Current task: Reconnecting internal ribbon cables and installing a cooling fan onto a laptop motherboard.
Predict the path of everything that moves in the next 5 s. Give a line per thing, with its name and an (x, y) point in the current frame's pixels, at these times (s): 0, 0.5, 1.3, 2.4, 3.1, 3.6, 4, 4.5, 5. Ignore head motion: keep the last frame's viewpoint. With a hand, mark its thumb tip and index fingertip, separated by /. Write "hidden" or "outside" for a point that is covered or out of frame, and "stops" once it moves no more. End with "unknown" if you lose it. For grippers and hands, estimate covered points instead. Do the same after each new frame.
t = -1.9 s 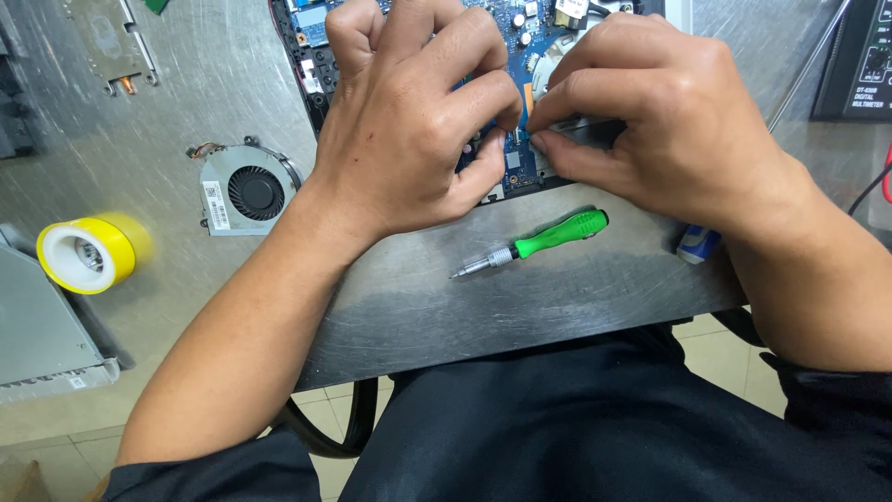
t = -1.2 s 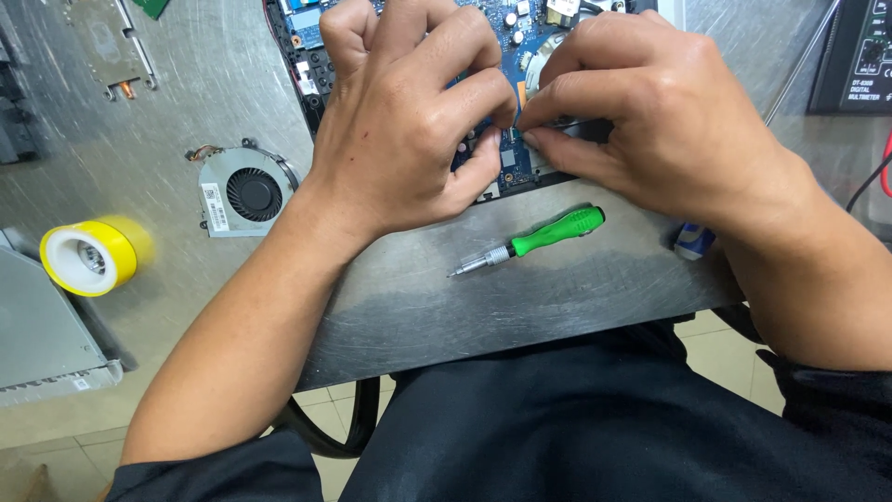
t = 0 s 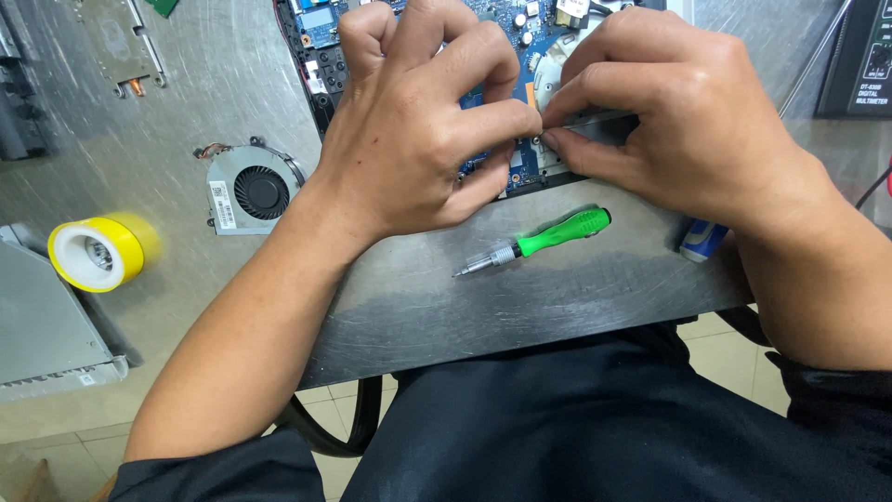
left hand: (505, 141)/(519, 131) (505, 131)/(514, 110) (520, 122)/(491, 130) (529, 118)/(511, 117) (524, 124)/(515, 107) (494, 128)/(503, 110) (495, 126)/(500, 115) stops
right hand: (550, 114)/(552, 120) (540, 134)/(545, 110) (534, 126)/(542, 120) (541, 104)/(544, 103) (533, 113)/(553, 126) (532, 117)/(541, 122) (532, 126)/(539, 129) stops

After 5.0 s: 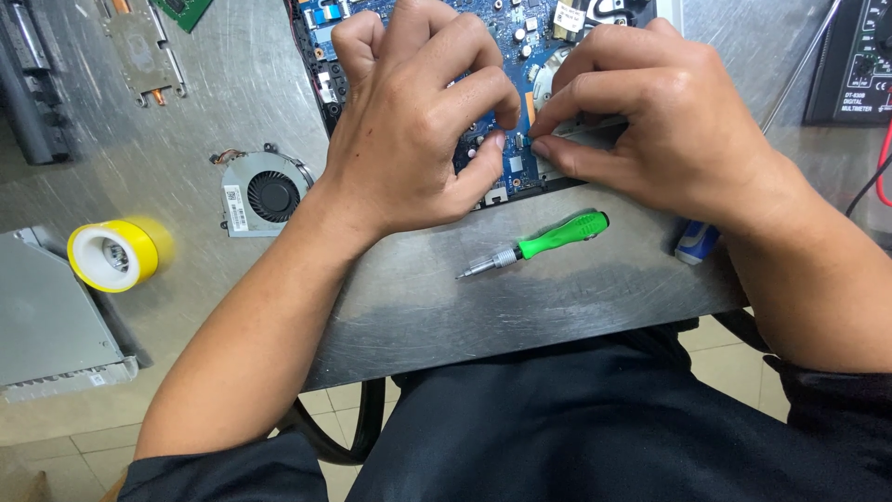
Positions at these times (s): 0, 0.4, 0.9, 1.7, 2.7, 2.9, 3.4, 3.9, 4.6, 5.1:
left hand: (496, 132)/(500, 121) (517, 130)/(502, 122) (497, 130)/(505, 125) (517, 132)/(509, 123) (524, 109)/(513, 122) (531, 120)/(516, 132) (536, 134)/(519, 142) (492, 126)/(489, 125) (504, 136)/(491, 139) (496, 123)/(493, 130)
right hand: (538, 135)/(540, 132) (538, 131)/(540, 129) (533, 130)/(537, 134) (543, 120)/(547, 124) (534, 118)/(546, 124) (546, 110)/(556, 117) (538, 142)/(533, 122) (533, 119)/(540, 123) (541, 142)/(538, 136) (537, 137)/(539, 130)

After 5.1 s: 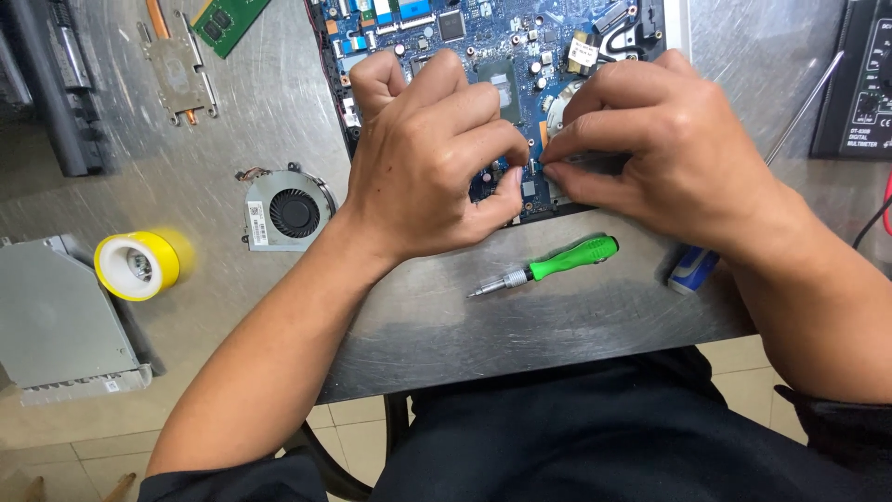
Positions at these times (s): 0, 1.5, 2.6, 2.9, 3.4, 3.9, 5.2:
left hand: (510, 150)/(507, 157) (516, 149)/(510, 162) (525, 148)/(509, 165) (525, 146)/(510, 163) (527, 152)/(505, 159) stops
right hand: (548, 163)/(551, 157) (553, 158)/(564, 151) (555, 147)/(566, 145) (559, 161)/(562, 150) (557, 166)/(565, 151) (553, 165)/(558, 153) unknown

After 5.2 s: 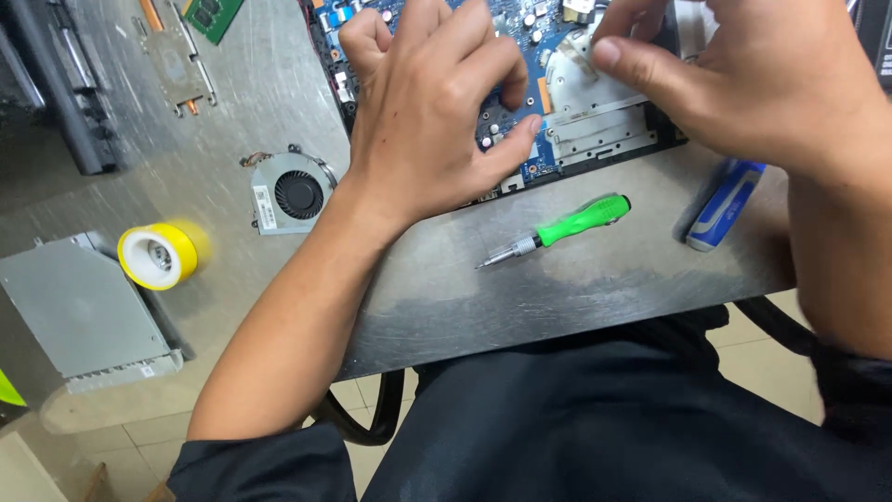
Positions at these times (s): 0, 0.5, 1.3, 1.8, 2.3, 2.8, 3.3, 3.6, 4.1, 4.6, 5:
silver and black cooling fan: (294, 194) (294, 194) (294, 194) (275, 221) (588, 80) (601, 57) (602, 85) (615, 81) (616, 54) (632, 52) (633, 53)
left hand: (531, 112)/(500, 101) (538, 110)/(496, 76) (342, 206)/(275, 138) (346, 267)/(198, 167) (630, 125)/(644, 1) (590, 177)/(556, 8) (590, 168)/(578, 1) (595, 163)/outside (612, 181)/outside (595, 163)/(570, 33) (587, 153)/(566, 25)

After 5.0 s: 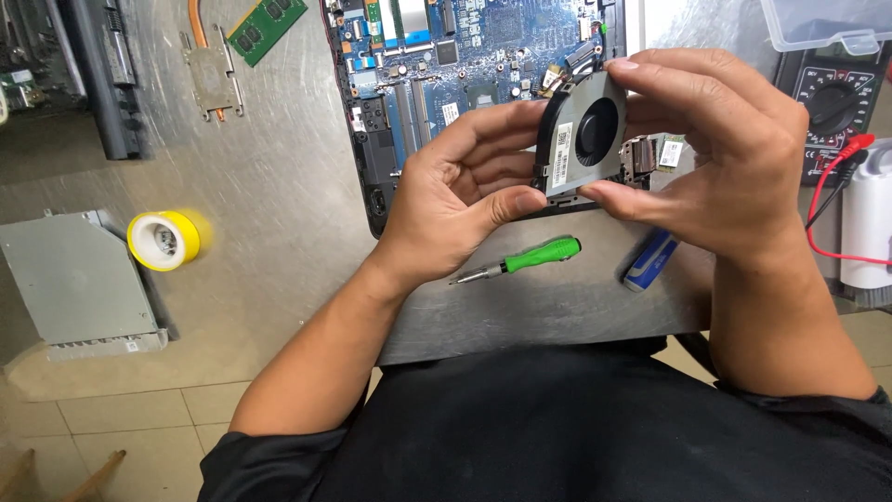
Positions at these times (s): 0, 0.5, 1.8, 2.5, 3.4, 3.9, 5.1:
silver and black cooling fan: (584, 135) (584, 130) (654, 62) (666, 54) (585, 158) stops
left hand: (543, 205)/(538, 109) (537, 193)/(533, 110) (500, 131)/(462, 66) (546, 227)/(546, 184) (572, 215)/(525, 91) (566, 210)/(541, 125) (541, 201)/(543, 135)
right hand: (571, 181)/(618, 68) (572, 165)/(624, 71) (705, 56)/(752, 36) (734, 36)/(766, 20) (620, 148)/(620, 108) (596, 169)/(609, 107) (582, 189)/(606, 137)

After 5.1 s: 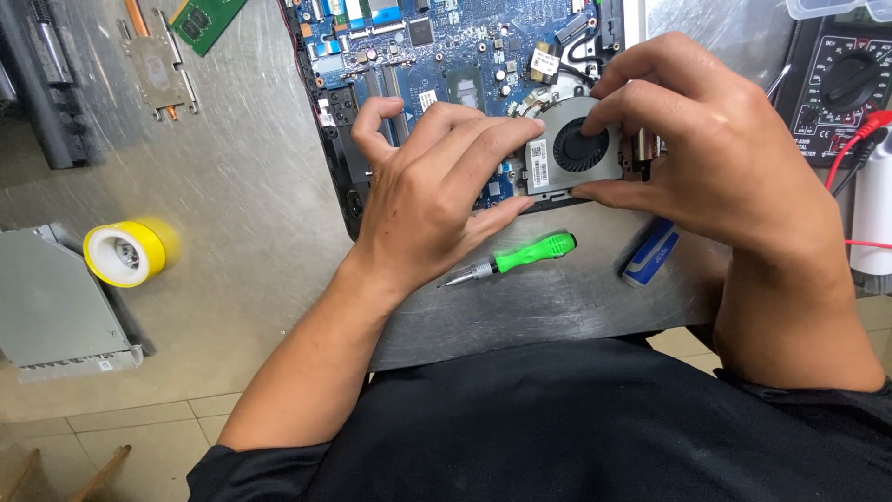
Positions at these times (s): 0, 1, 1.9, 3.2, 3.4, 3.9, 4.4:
silver and black cooling fan: (573, 145) (594, 128) (562, 141) (561, 143) (562, 144) (565, 139) (567, 133)
left hand: (530, 196)/(530, 126) (531, 182)/(535, 166) (528, 180)/(499, 119) (526, 171)/(515, 98) (536, 186)/(523, 103) stops
right hand: (574, 182)/(600, 125) (615, 143)/(634, 80) (550, 166)/(568, 112) (568, 182)/(574, 127) (571, 176)/(577, 125) (573, 166)/(576, 120) (577, 173)/(574, 115)

